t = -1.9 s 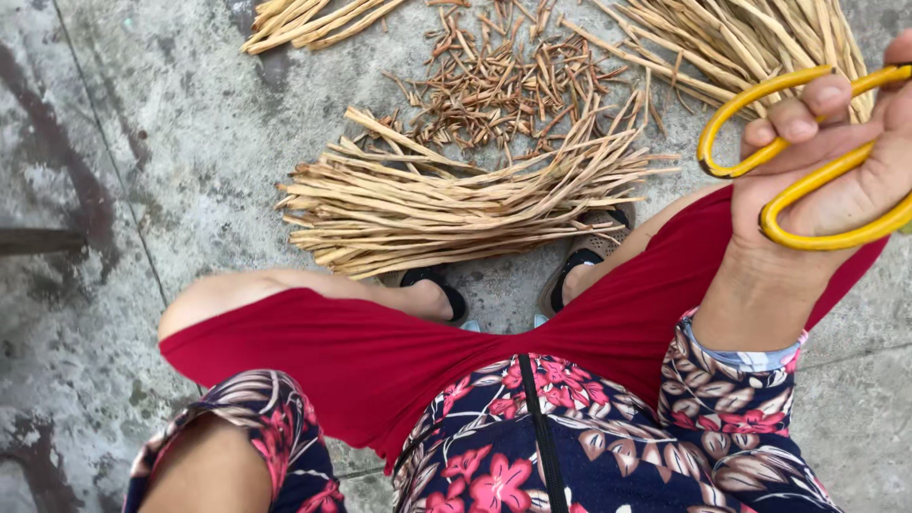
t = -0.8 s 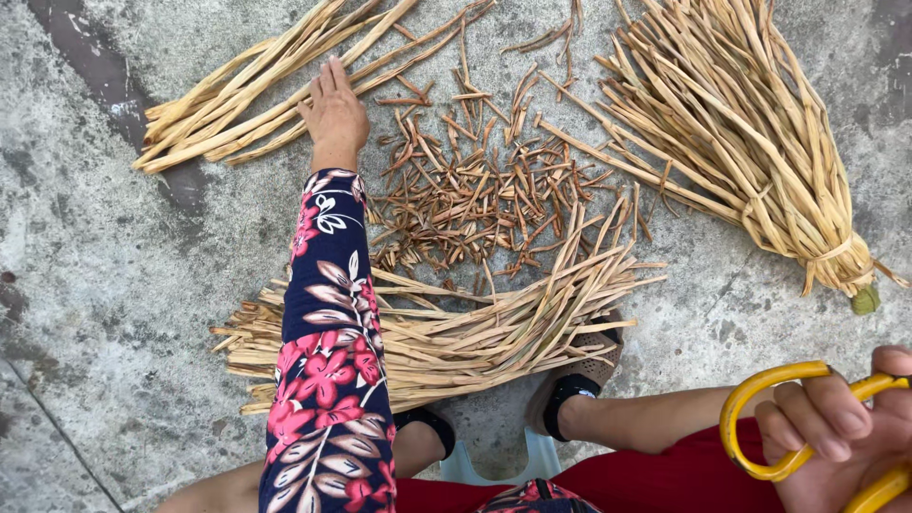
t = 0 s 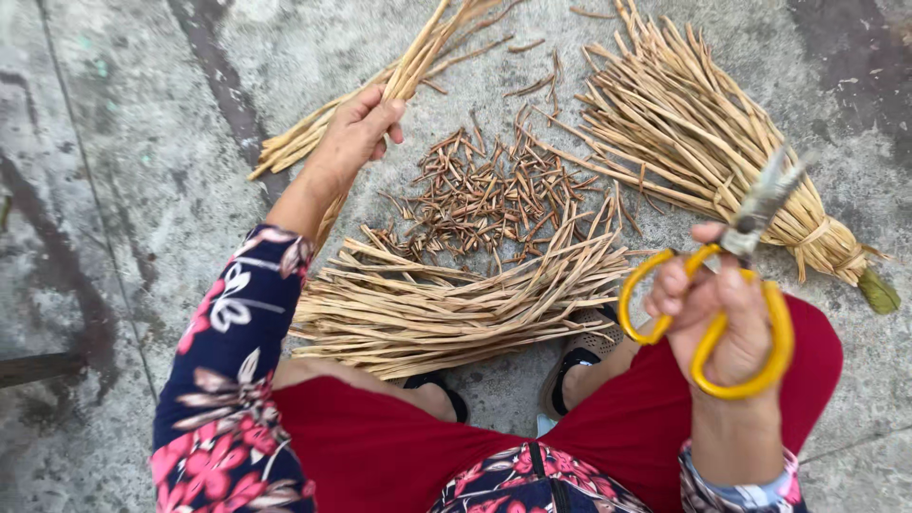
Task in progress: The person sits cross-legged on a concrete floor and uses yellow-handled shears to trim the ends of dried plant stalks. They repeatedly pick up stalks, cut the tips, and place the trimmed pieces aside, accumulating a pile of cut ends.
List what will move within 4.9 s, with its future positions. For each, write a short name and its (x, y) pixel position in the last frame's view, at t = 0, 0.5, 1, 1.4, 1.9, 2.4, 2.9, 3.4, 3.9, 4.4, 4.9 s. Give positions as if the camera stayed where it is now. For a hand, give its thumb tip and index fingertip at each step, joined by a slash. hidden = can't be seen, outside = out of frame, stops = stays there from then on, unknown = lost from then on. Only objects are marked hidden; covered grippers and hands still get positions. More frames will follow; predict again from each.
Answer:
yellow-handled shears: (727, 271) (596, 259) (584, 251) (594, 251) (601, 237) (605, 248) (559, 256) (606, 245) (702, 259) (735, 297) (709, 334)
small bunch of dried stalks: (382, 107) (384, 228) (373, 245) (356, 233) (370, 257) (311, 246) (298, 255) (271, 255) (432, 302) (448, 317) hidden
left hand: (395, 113)/(411, 106) (396, 200)/(401, 196) (397, 226)/(399, 218) (389, 216)/(385, 207) (396, 244)/(392, 232) (350, 220)/(348, 210) (336, 229)/(332, 217) (313, 219)/(308, 209) (471, 295)/(464, 263) (506, 340)/(489, 300) (404, 208)/(388, 197)
right hand: (732, 278)/(701, 243) (558, 278)/(573, 229) (547, 267)/(558, 227) (562, 263)/(568, 229) (561, 253)/(575, 210) (581, 258)/(572, 225) (542, 265)/(530, 236) (609, 247)/(582, 220) (759, 252)/(700, 215) (796, 314)/(722, 273) (736, 346)/(690, 320)

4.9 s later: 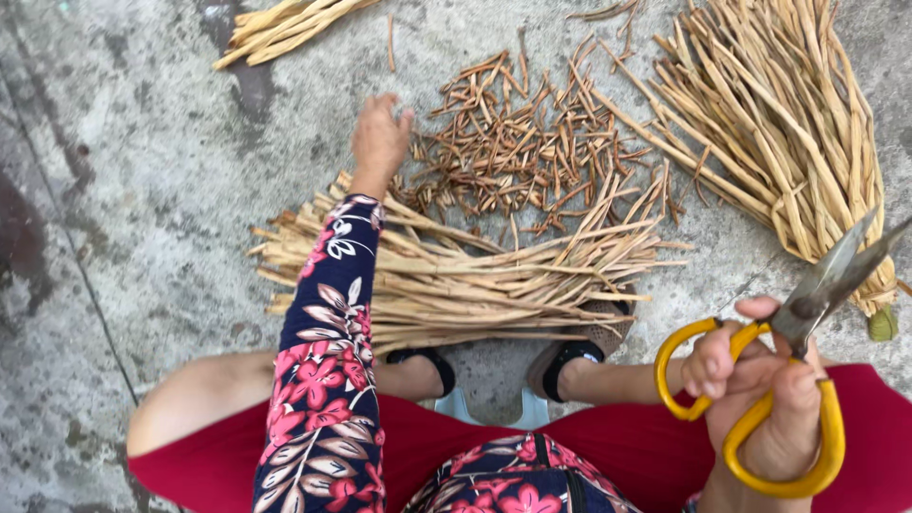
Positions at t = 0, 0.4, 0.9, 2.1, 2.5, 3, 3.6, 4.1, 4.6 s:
yellow-handled shears: (777, 349) (758, 378) (754, 373) (643, 216) (620, 199) (660, 195) (598, 210) (542, 224) (534, 227)
handful of dried stalks: (299, 21) (299, 21) outside hidden hidden hidden hidden hidden hidden
left hand: (415, 112)/(398, 94) (415, 28)/outside (423, 50)/(405, 38) (395, 141)/(406, 143) (402, 181)/(405, 167) (317, 134)/(317, 130) (354, 133)/(351, 97) (368, 131)/(375, 101) (378, 135)/(386, 123)
right hand: (815, 375)/(751, 325) (783, 407)/(734, 353) (768, 391)/(724, 345) (589, 236)/(625, 156) (562, 225)/(579, 160) (615, 209)/(630, 159) (549, 238)/(566, 175) (512, 255)/(505, 207) (493, 251)/(498, 195)

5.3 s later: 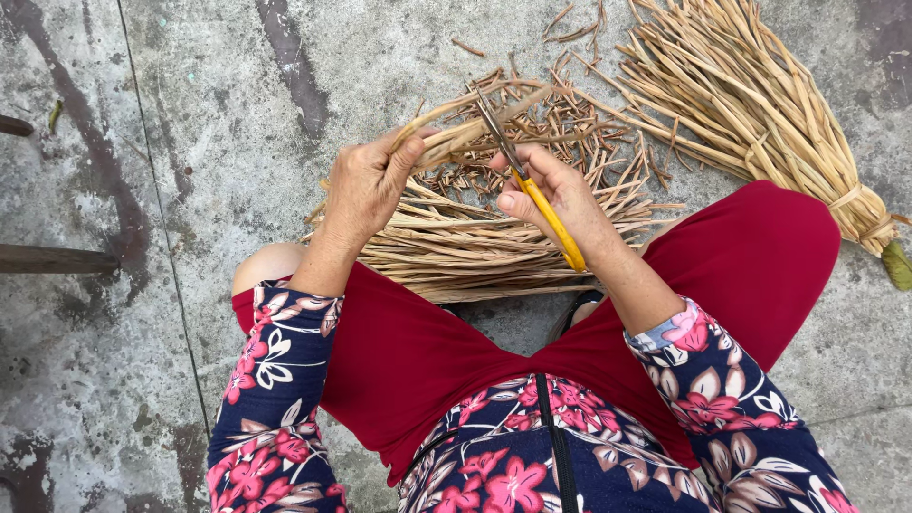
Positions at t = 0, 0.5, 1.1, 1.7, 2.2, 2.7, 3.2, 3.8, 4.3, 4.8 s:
yellow-handled shears: (527, 181) (533, 173) (588, 139) (532, 192) (526, 178) (534, 170) (548, 167) (579, 138) (594, 134) (611, 128)
handful of dried stalks: (399, 145) (398, 152) (371, 151) (293, 124) (305, 126) (312, 128) (288, 123) (290, 122) (299, 128) (283, 121)
left hand: (422, 141)/(430, 129) (430, 150)/(428, 141) (398, 136)/(407, 130) (290, 105)/(308, 101) (306, 117)/(325, 116) (316, 125)/(335, 114) (274, 119)/(311, 117) (280, 117)/(311, 121) (288, 123)/(315, 127) (270, 112)/(299, 119)
right hand: (497, 199)/(498, 167) (509, 196)/(507, 165) (573, 141)/(558, 130) (515, 205)/(507, 187) (525, 180)/(501, 175) (547, 162)/(512, 178) (553, 162)/(524, 165) (587, 129)/(556, 139) (583, 134)/(571, 121) (603, 122)/(582, 123)

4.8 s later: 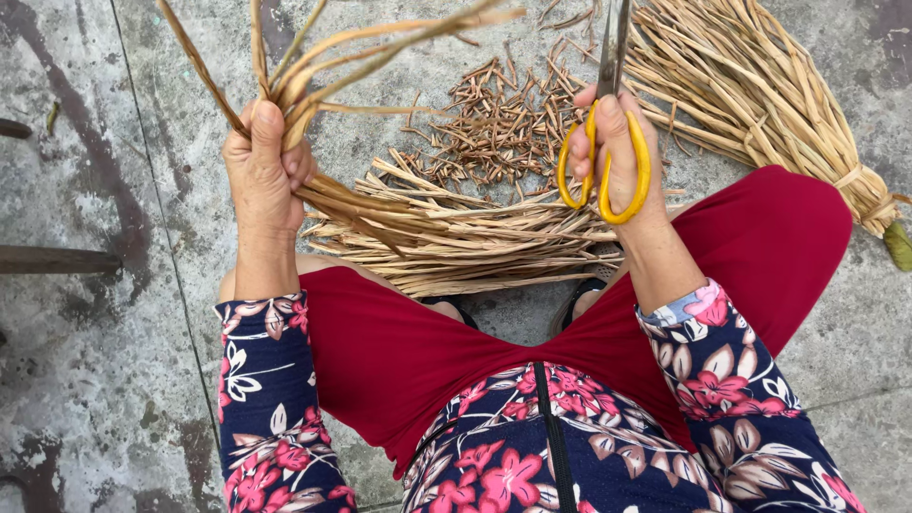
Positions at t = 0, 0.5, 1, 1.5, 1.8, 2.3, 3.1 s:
yellow-handled shears: (607, 111) (505, 189) (522, 169) (651, 144) (731, 173) (738, 212) (748, 242)
handful of dried stalks: (278, 114) (289, 118) (305, 125) (267, 161) (466, 233) (478, 220) hidden
large loose bundle of dried stalks: (470, 239) (470, 239) (470, 239) (470, 239) (470, 239) (470, 239) (481, 259)
left hand: (264, 104)/(294, 112) (272, 111)/(309, 112) (296, 117)/(321, 122) (313, 154)/(292, 143) (475, 261)/(487, 217) (528, 278)/(527, 191) (527, 327)/(534, 258)
right hand: (599, 104)/(578, 107) (498, 192)/(481, 188) (513, 170)/(498, 170) (700, 109)/(655, 120) (802, 143)/(750, 145) (814, 195)/(755, 193) (814, 229)/(746, 222)

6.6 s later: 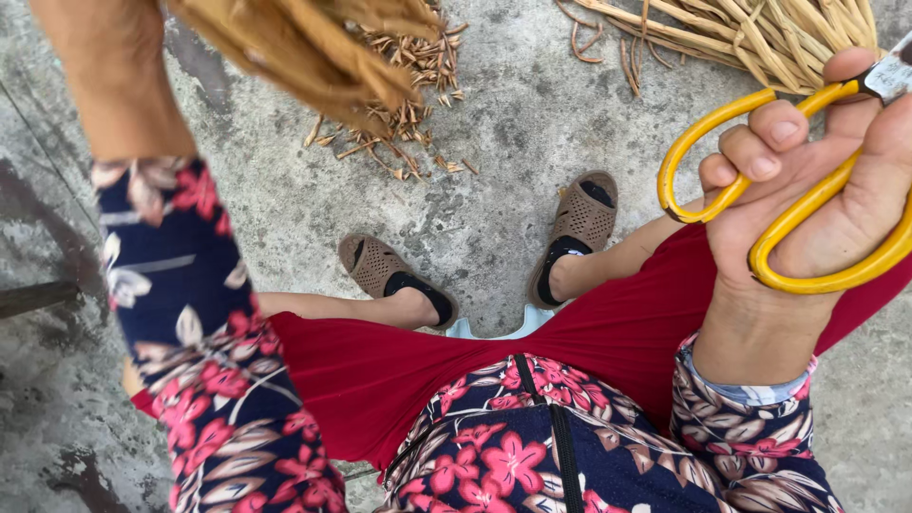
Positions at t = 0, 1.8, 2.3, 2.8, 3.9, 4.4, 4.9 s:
yellow-handled shears: (812, 150) (772, 129) (774, 131) (869, 161) (860, 151) (865, 128) (752, 52)
large loose bundle of dried stalks: hidden (141, 86) (241, 52) outside outside outside (279, 91)
right hand: (907, 144)/(831, 117) (859, 120)/(773, 110) (860, 119)/(776, 108) outside/(895, 114) outside/(884, 115) outside/(886, 87) (850, 4)/(745, 12)

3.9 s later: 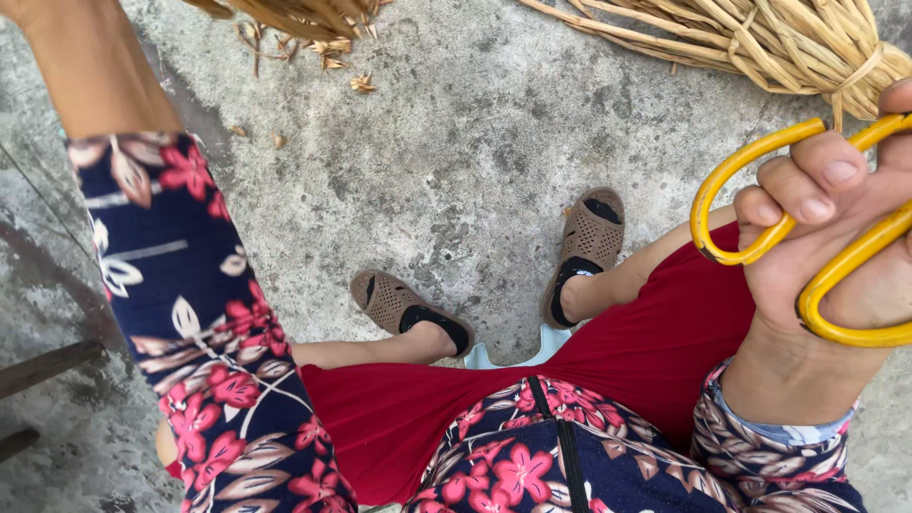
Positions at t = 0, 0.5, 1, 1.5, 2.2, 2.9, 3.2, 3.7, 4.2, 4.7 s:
yellow-handled shears: (834, 192) (834, 175) (720, 120) (578, 153) (539, 142) (569, 153) (577, 158) (566, 166) (497, 145) (460, 164)
large loose bundle of dried stalks: (263, 77) (219, 69) (284, 158) (326, 215) (309, 232) (282, 236) (299, 219) (161, 244) stops
single dried stalk: hidden hidden hidden hidden hidden hidden hidden (370, 141) (335, 143) (360, 193)
right hand: outside/(853, 159) outside/(851, 137) (802, 84)/(710, 83) (596, 107)/(561, 108) (501, 145)/(505, 102) (537, 159)/(540, 116) (546, 179)/(548, 137) (520, 202)/(546, 132) (452, 187)/(470, 96) (422, 209)/(439, 105)

